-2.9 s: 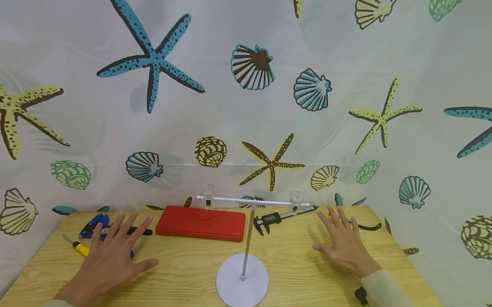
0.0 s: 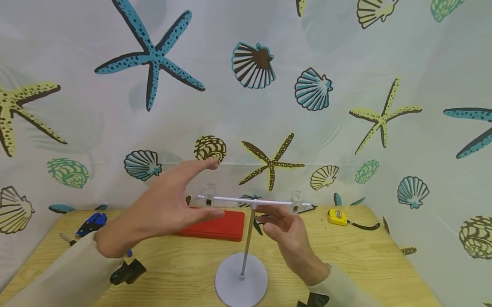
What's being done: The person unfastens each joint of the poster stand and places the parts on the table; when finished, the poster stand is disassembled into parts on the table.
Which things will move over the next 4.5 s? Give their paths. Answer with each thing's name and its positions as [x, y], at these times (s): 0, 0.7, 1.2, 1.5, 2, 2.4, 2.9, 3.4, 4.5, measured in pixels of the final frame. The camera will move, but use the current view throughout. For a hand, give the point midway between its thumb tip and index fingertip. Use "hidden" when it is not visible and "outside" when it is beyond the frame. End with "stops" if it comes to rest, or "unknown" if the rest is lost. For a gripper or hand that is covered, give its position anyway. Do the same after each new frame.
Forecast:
left hand: [212, 183] [233, 193] [236, 198] [239, 198] [236, 198] [235, 200] [234, 200] [234, 200] [236, 195]
right hand: [246, 207] [238, 205] stops

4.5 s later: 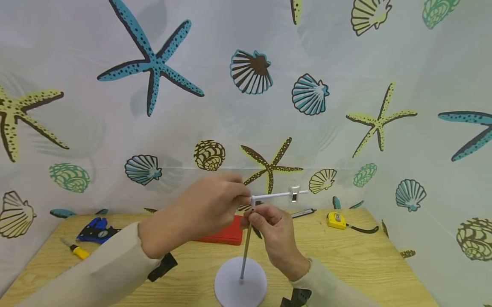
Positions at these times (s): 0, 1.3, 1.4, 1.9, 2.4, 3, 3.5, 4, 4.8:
white crossbar with clear clips: [252, 198] [232, 215] [229, 218] [221, 231] [214, 249] [211, 263] [208, 273] [206, 278] [204, 284]
left hand: [235, 198] [221, 217] [220, 218] [211, 228] [205, 245] [202, 257] [198, 266] [197, 270] [194, 275]

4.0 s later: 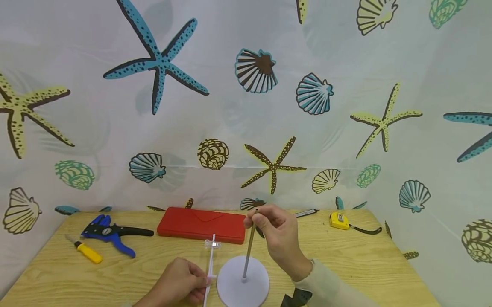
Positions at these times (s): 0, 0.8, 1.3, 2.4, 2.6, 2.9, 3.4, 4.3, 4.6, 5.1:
left hand: [200, 269] [197, 274] [198, 274] [199, 258] [208, 250] [224, 250] [233, 257] [233, 265] stops
right hand: [237, 209] [237, 210] [237, 209] [235, 210] [233, 214] [231, 221] [229, 237] [229, 255] stops

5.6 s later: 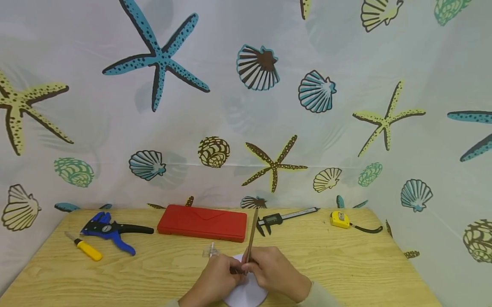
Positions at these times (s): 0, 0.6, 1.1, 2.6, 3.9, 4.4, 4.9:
thin metal rod: [251, 240] [251, 241] [251, 240] [271, 216] [290, 214] [290, 226] [287, 254]
right hand: [231, 254] [229, 253] [229, 253] [240, 234] [262, 227] [267, 233] [267, 254]

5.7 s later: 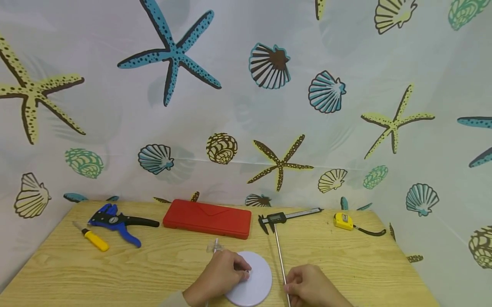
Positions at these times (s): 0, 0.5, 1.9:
thin metal rod: [282, 266] [278, 275] [273, 273]

